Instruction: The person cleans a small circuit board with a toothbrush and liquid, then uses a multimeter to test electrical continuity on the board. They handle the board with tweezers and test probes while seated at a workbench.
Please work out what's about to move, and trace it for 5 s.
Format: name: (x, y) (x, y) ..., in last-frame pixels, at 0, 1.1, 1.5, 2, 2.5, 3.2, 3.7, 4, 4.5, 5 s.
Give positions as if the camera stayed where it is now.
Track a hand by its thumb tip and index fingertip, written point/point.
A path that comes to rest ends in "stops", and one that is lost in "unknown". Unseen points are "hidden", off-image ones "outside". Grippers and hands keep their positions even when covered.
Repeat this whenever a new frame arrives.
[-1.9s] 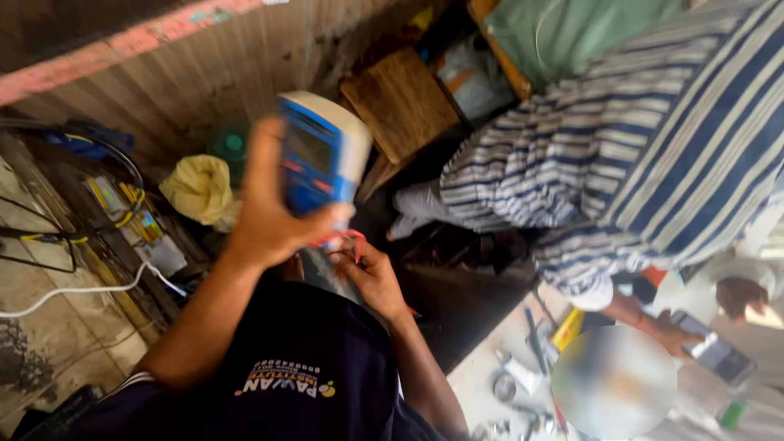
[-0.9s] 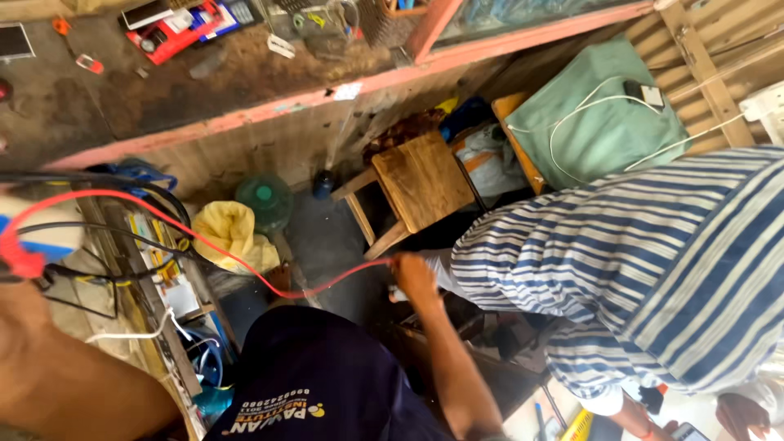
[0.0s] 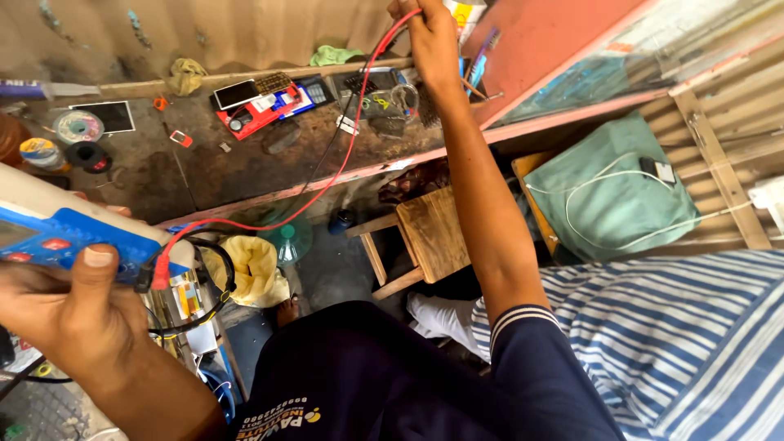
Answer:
blue digital multimeter: (76, 235) (217, 154) (206, 93) (224, 99) (235, 102) (269, 78) hidden hidden hidden hidden
red multimeter test lead: (343, 159) (327, 105) (316, 114) (284, 89) (261, 71) (284, 49) hidden hidden hidden hidden
left hand: (109, 247)/(48, 220) (210, 185)/(159, 145) (207, 88)/(167, 64) (195, 30)/(188, 12) (209, 104)/(187, 94) (248, 97)/(229, 74) (387, 280)/(382, 265) (465, 396)/(476, 382) outside outside
right hand: outside/(400, 7) (445, 342)/(441, 335) (462, 363)/(459, 356) (459, 361)/(456, 352) (463, 364)/(460, 356) (456, 371)/(454, 362) (463, 383)/(464, 371) outside/(470, 440) outside outside

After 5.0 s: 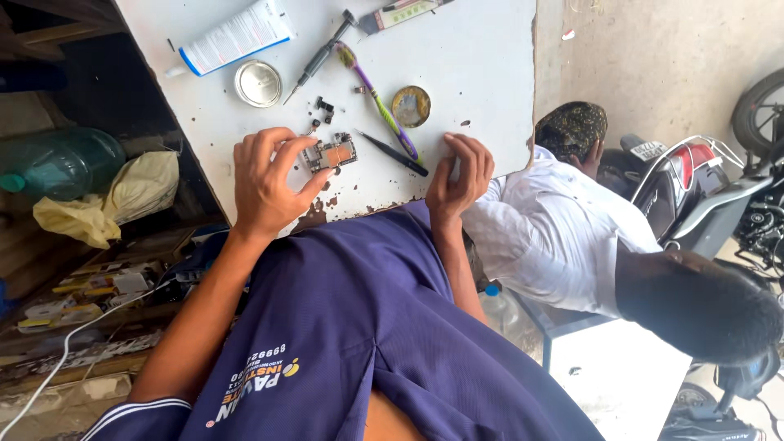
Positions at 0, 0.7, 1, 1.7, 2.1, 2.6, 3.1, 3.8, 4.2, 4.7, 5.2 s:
small phone circuit board: (331, 154) (307, 181) (360, 295) outside outside (348, 364) (358, 352) (347, 385) (341, 384) (341, 393) (321, 412)
left hand: (329, 170)/(313, 137) (313, 172)/(294, 140) (347, 239)/(315, 203) (352, 310)/(308, 254) (352, 319)/(306, 260) (332, 251)/(327, 220) (336, 254)/(329, 217) (337, 298)/(323, 234) (335, 309)/(325, 239) (337, 313)/(334, 249) (324, 323)/(326, 259)
right hand: (449, 155)/(449, 136) (439, 155)/(433, 144) (402, 246)/(427, 191) (394, 271)/(404, 224) (395, 275)/(402, 224) (408, 222)/(402, 224) (409, 215)/(402, 220) (396, 218)/(394, 231) (389, 224)/(384, 232) (382, 229)/(373, 233) (359, 247)/(348, 252)

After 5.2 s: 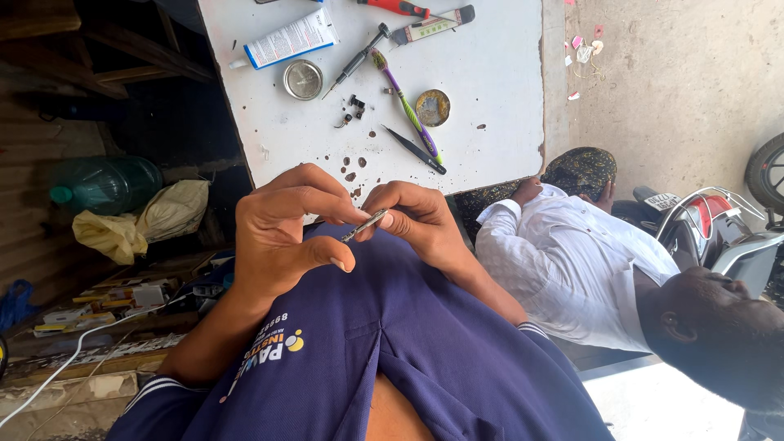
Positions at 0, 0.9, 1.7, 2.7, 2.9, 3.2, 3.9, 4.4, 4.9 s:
small phone circuit board: (364, 225) (335, 186) (343, 203) (356, 206) (357, 207) (354, 206) (362, 208) stops
black tweezers: (415, 149) hidden (465, 211) (474, 213) (473, 214) (464, 213) (473, 213) (467, 207) (459, 204)
left hand: (348, 265)/(355, 213) (342, 184)/(347, 170) (358, 206)/(359, 186) (366, 214)/(367, 191) (369, 213)/(368, 192) (369, 212)/(368, 191) (372, 214)/(370, 192) stops
right hand: (382, 217)/(371, 225) (415, 158)/(411, 134) (430, 242)/(436, 201) (440, 234)/(436, 215) (436, 234)/(434, 216) (424, 237)/(428, 217) (442, 229)/(442, 212) (437, 228)/(437, 205) (435, 234)/(429, 203)

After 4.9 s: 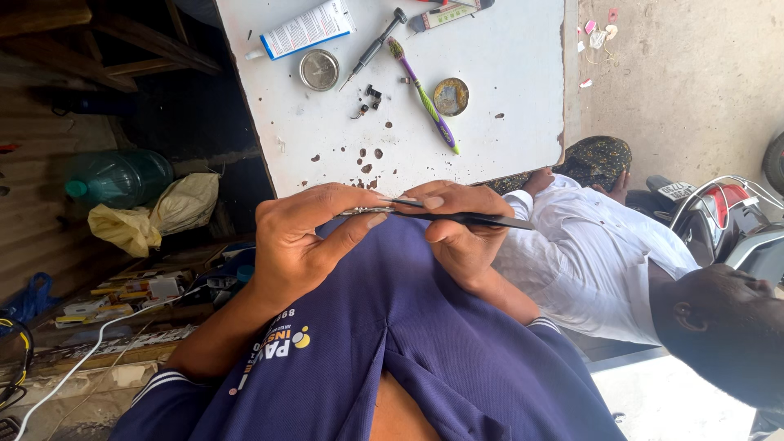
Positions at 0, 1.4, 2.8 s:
black tweezers: (463, 217) (465, 214) (478, 224)
right hand: (440, 239)/(434, 207) (442, 225)/(448, 195) (434, 217)/(445, 203)

